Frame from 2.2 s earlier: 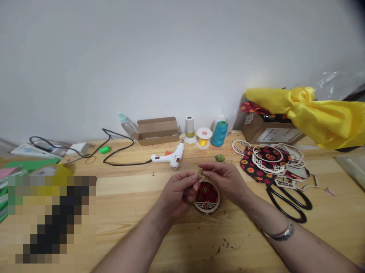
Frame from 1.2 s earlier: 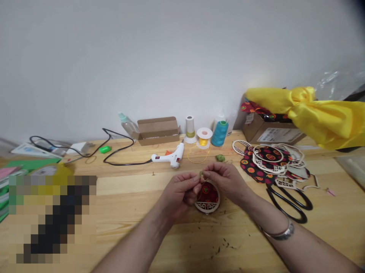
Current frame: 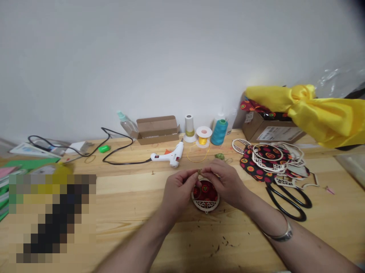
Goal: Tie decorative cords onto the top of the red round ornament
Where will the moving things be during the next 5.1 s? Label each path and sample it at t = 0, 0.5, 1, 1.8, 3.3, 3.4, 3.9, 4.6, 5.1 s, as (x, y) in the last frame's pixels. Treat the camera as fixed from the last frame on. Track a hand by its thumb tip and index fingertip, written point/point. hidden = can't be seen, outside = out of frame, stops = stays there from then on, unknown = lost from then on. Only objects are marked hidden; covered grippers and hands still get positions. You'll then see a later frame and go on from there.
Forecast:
left hand: (200, 174)/(202, 172) (200, 174)/(202, 170) (200, 174)/(204, 174) (198, 170)/(197, 174) (199, 172)/(197, 175) (199, 172)/(197, 176) (200, 172)/(197, 179) (200, 171)/(197, 176) (201, 174)/(201, 176)

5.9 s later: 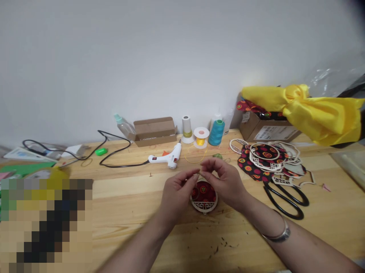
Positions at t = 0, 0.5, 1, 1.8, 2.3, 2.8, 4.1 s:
right hand: (203, 172)/(202, 166) (203, 173)/(201, 167) (200, 173)/(200, 172) (201, 174)/(199, 175) stops

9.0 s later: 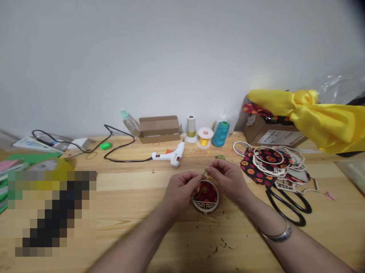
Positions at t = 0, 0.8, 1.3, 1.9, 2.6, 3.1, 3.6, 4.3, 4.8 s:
olive green cord: (205, 174) (205, 174) (206, 171) (206, 173) (208, 174) (205, 178) (199, 174) (212, 167) (214, 158)
left hand: (205, 175)/(207, 181) (201, 188)/(208, 176) (206, 179)/(204, 175) (202, 175)/(205, 178) (205, 179)/(208, 192) (201, 177)/(206, 185) (207, 187)/(213, 191) (204, 184)/(208, 187) (198, 178)/(201, 182)
right hand: (206, 169)/(208, 172) (211, 162)/(212, 168) (210, 162)/(212, 168) (210, 162)/(211, 169) (212, 161)/(214, 169) (208, 160)/(206, 173) (204, 173)/(203, 176) (227, 150)/(223, 154) (240, 131)/(240, 137)

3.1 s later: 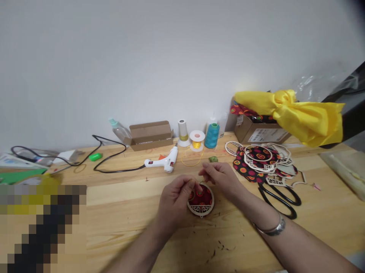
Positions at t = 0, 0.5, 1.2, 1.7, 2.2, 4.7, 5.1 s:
olive green cord: (198, 182) (192, 178) (205, 170) (206, 162) (183, 172) (182, 231) (181, 232)
black scissors: (276, 196) (276, 196) (276, 196) (276, 196) (276, 196) (273, 197) (293, 216)
left hand: (194, 181)/(199, 189) (201, 191)/(207, 195) (198, 188)/(202, 190) (192, 183)/(196, 186) (185, 174)/(201, 190) (191, 177)/(194, 180) (191, 177)/(194, 181)
right hand: (200, 164)/(199, 177) (196, 177)/(196, 180) (217, 152)/(214, 157) (226, 134)/(227, 139) (189, 157)/(189, 165) (285, 201)/(274, 188) (281, 217)/(282, 216)

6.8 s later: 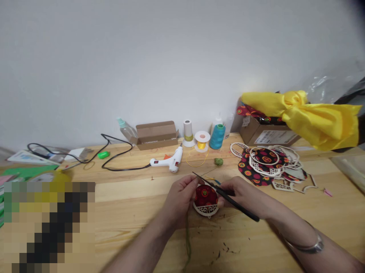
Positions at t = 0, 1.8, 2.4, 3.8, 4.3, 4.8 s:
olive green cord: (188, 227) (187, 225) (187, 225) (220, 169) (215, 163) (196, 171)
black scissors: (224, 196) hidden (274, 206) stops
left hand: (203, 179)/(205, 184) (178, 166)/(198, 172) (181, 168)/(203, 168) (208, 187)/(216, 194) (195, 176)/(196, 186) (162, 166)/(158, 179)

